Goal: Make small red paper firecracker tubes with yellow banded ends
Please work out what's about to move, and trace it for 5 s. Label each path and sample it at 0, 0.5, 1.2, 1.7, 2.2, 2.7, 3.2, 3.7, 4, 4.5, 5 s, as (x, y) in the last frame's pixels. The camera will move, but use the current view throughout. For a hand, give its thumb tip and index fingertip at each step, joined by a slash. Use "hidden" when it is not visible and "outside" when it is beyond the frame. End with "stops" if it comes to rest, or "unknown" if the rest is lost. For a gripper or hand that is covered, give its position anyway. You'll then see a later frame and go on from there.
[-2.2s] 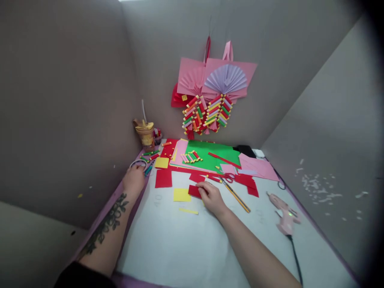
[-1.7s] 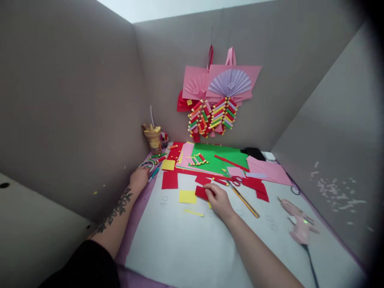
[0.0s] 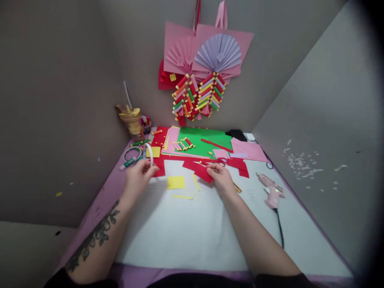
small red paper rectangle: (203, 173) hidden hidden (204, 209) (204, 209) (204, 209) (188, 197) (190, 221) stops
white tape roll: (148, 156) (159, 170) (164, 180) (158, 177) (158, 178) (151, 178) (166, 188) (183, 197) (188, 204) (189, 198) (188, 202)
yellow paper rectangle: (176, 182) (176, 182) (171, 178) (168, 178) stops
thin yellow paper strip: (182, 197) (182, 197) (177, 193) (184, 185) (190, 178) (191, 184) (188, 188) stops
left hand: (155, 167)/(152, 168) (154, 172)/(154, 176) (168, 183)/(171, 171) (165, 179)/(168, 172) (164, 179)/(167, 175) (157, 179)/(160, 174) (175, 184)/(175, 181) (180, 201)/(186, 196) (183, 205)/(187, 202) (177, 199)/(180, 195) (176, 201)/(180, 196)
right hand: (208, 169)/(208, 168) (181, 203)/(176, 192) (174, 213)/(178, 191) (191, 188)/(186, 174) (192, 177)/(189, 175) (201, 190)/(195, 184) (184, 212)/(183, 190) (190, 191)/(185, 181) (196, 193)/(192, 189) (202, 193)/(198, 190) (198, 198)/(193, 193)

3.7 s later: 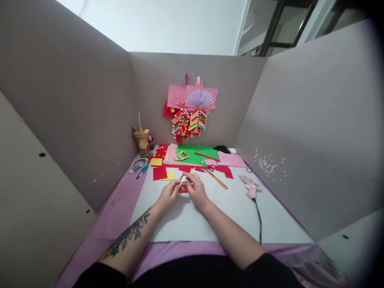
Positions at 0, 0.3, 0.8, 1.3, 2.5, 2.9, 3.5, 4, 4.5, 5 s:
white tape roll: (182, 181) (185, 185) (186, 180) (185, 183) (185, 183) (184, 183) (180, 183) (174, 184) (173, 182) (159, 180)
left hand: (180, 186)/(184, 185) (182, 187)/(185, 188) (178, 183)/(180, 183) (177, 184)/(180, 184) (183, 189)/(184, 191) (183, 189)/(184, 191) (181, 188)/(183, 188) (176, 188)/(178, 191) (175, 186)/(179, 186) (165, 182)/(165, 182)
right hand: (187, 180)/(183, 173) (191, 181)/(188, 179) (195, 179)/(193, 180) (193, 183)/(189, 181) (191, 185)/(189, 184) (191, 185)/(189, 186) (189, 185)/(187, 185) (191, 184)/(190, 186) (191, 184)/(190, 186) (203, 176)/(204, 177)

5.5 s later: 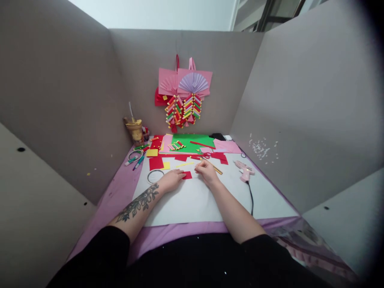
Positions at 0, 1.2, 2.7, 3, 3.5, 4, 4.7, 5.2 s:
left hand: (183, 180)/(187, 178) (179, 182)/(183, 183) (179, 182)/(183, 183) (179, 182)/(183, 184) (179, 183)/(183, 184) (179, 183)/(182, 184) (180, 183)/(183, 184) (179, 183)/(185, 183)
right hand: (196, 167)/(201, 168) (189, 179)/(190, 172) (186, 180)/(189, 171) (185, 180)/(189, 171) (184, 180)/(189, 172) (188, 179)/(190, 173) stops

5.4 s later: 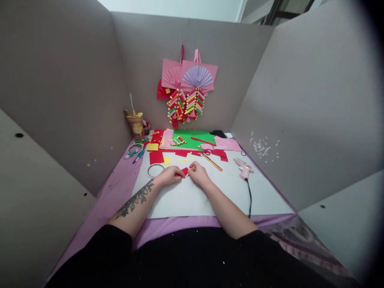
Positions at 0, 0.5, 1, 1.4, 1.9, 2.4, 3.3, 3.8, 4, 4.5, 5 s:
white tape roll: (156, 170) (156, 170) (156, 170) (156, 170) (159, 168) (161, 168) (177, 161) (178, 162) (178, 163) (179, 162) (180, 165)
left hand: (179, 178)/(185, 178) (179, 178)/(185, 178) (180, 178)/(185, 178) (179, 178)/(182, 176) (165, 171)/(165, 170) (159, 170)/(159, 171) (181, 170)/(182, 166) (180, 172)/(184, 168) stops
right hand: (190, 171)/(190, 169) (192, 172)/(192, 167) (193, 172)/(192, 168) (189, 174)/(191, 168) (196, 171)/(195, 167) (196, 170)/(195, 167) (191, 165)/(192, 163) (191, 164)/(193, 164) (193, 163)/(194, 161) (195, 159)/(193, 161) (186, 167)/(184, 163)

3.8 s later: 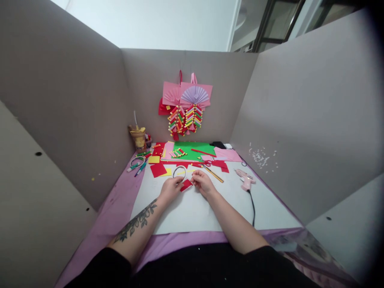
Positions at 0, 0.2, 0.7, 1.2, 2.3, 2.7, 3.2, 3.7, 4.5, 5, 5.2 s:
right hand: (192, 176)/(194, 176) (194, 175)/(195, 173) (196, 171)/(194, 173) (187, 179)/(185, 175) (194, 174)/(192, 168) (190, 177)/(186, 174) (186, 182)/(181, 180) (193, 176)/(193, 170) (190, 179)/(187, 176) stops

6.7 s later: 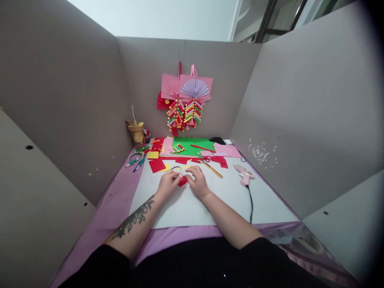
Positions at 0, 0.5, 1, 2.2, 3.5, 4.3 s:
white tape roll: (176, 172) (175, 174) (173, 171) (154, 173) stops
left hand: (182, 177)/(183, 175) (179, 176)/(179, 179) (175, 174)/(177, 175) (176, 176)/(177, 178) (182, 185)/(182, 176) (177, 178)/(176, 174)
right hand: (188, 175)/(185, 172) (189, 173)/(188, 173) (193, 171)/(192, 173) (189, 172)/(190, 171) (189, 177)/(190, 167) (189, 175)/(191, 166)

